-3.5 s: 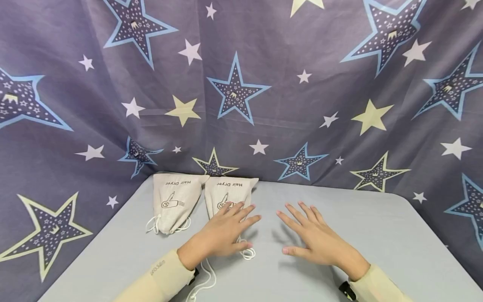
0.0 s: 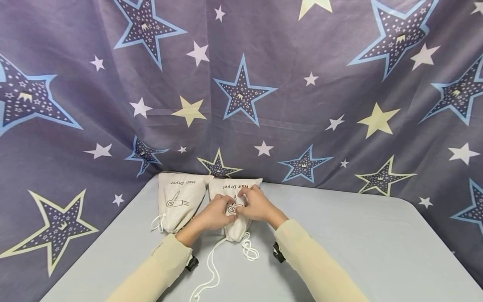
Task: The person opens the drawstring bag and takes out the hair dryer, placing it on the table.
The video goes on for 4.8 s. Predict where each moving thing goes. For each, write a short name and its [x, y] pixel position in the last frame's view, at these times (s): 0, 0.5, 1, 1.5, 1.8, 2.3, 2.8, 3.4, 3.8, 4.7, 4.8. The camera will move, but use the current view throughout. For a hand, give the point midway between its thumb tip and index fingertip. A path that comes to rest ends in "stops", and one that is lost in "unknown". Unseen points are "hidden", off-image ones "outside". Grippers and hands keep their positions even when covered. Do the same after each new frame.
beige drawstring hair dryer bag: [234, 206] [238, 210] [247, 212] [256, 218] [260, 220] [267, 222] [274, 225] stops
left hand: [229, 209] [234, 212] [243, 216] [252, 221] [256, 223] [263, 227] [271, 230] [272, 233] [269, 234] [266, 240] [266, 240]
right hand: [232, 202] [236, 206] [245, 210] [254, 214] [258, 216] [265, 219] [273, 223] [277, 224] stops

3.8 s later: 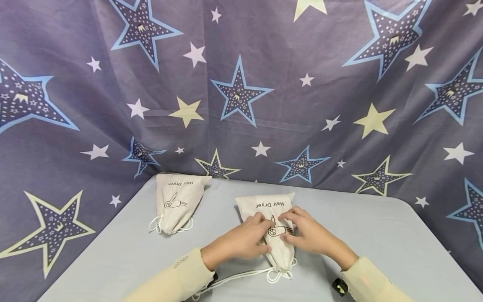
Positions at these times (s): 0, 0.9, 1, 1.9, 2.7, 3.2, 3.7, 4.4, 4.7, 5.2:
beige drawstring hair dryer bag: [275, 226] [274, 226] [274, 227] [271, 213] [271, 208] [271, 206] stops
left hand: [266, 234] [263, 240] [263, 240] [264, 214] [261, 214] [268, 215] [268, 215] [265, 213] stops
right hand: [274, 226] [273, 227] [274, 226] [283, 224] [278, 216] [278, 216] [279, 216] [280, 217] [280, 216] [284, 214]

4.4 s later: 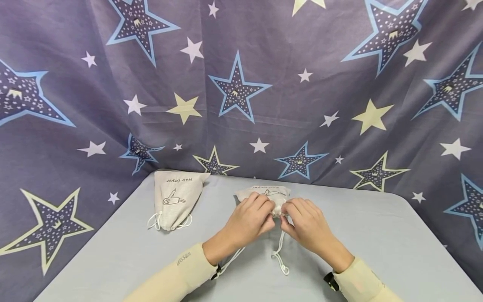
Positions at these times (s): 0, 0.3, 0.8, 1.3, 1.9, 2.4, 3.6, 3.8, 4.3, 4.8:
left hand: [264, 210] [264, 210] [262, 210] [263, 211] [263, 208] [258, 207] [253, 203] [253, 204] [248, 202] [251, 204]
right hand: [278, 213] [278, 212] [282, 211] [281, 211] [283, 208] [285, 208] [289, 206] stops

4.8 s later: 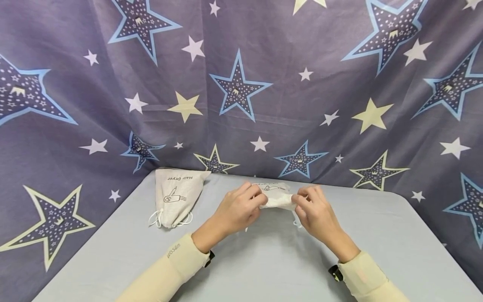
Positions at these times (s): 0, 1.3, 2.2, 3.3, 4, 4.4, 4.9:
beige drawstring hair dryer bag: [273, 195] [275, 195] [275, 201] [272, 214] [271, 218] stops
pink hair dryer with black cord: hidden [275, 206] [279, 215] [281, 243] [281, 253] stops
left hand: [252, 201] [244, 200] [250, 209] [258, 234] [257, 246] [258, 222] [247, 202]
right hand: [290, 201] [298, 199] [301, 201] [297, 223] [297, 235] [298, 238] [288, 247]

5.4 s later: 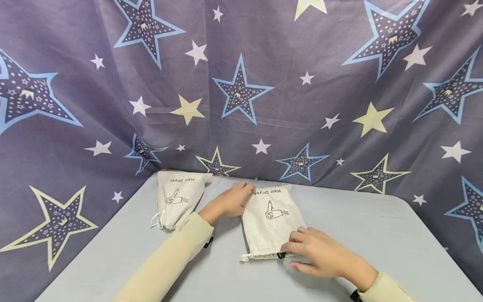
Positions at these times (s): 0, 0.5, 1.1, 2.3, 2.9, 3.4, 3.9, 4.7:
beige drawstring hair dryer bag: [271, 221] [270, 222] [270, 221] [270, 216] [269, 214] stops
pink hair dryer with black cord: [281, 255] [285, 256] [293, 252] [294, 243] [288, 233] [282, 229] [280, 227] [288, 227]
left hand: [242, 200] [238, 196] [234, 194] [230, 196] [230, 196] [231, 196] [231, 195] [227, 192]
right hand: [280, 257] [273, 253] [280, 249] [285, 244] [277, 229] [273, 227] [275, 226] [284, 229]

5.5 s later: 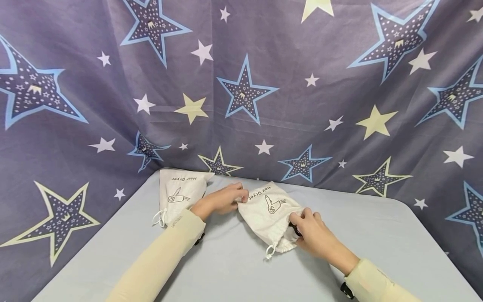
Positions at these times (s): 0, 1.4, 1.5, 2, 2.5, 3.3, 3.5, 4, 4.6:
beige drawstring hair dryer bag: [271, 213] [272, 214] [273, 213] [270, 211] [268, 212] [267, 208] [267, 208] [267, 208] [264, 204]
pink hair dryer with black cord: [296, 228] [302, 224] [302, 224] [301, 222] [300, 222] [295, 221] [294, 221] [293, 221] [287, 220]
right hand: [291, 231] [296, 226] [295, 225] [298, 224] [297, 224] [300, 226] stops

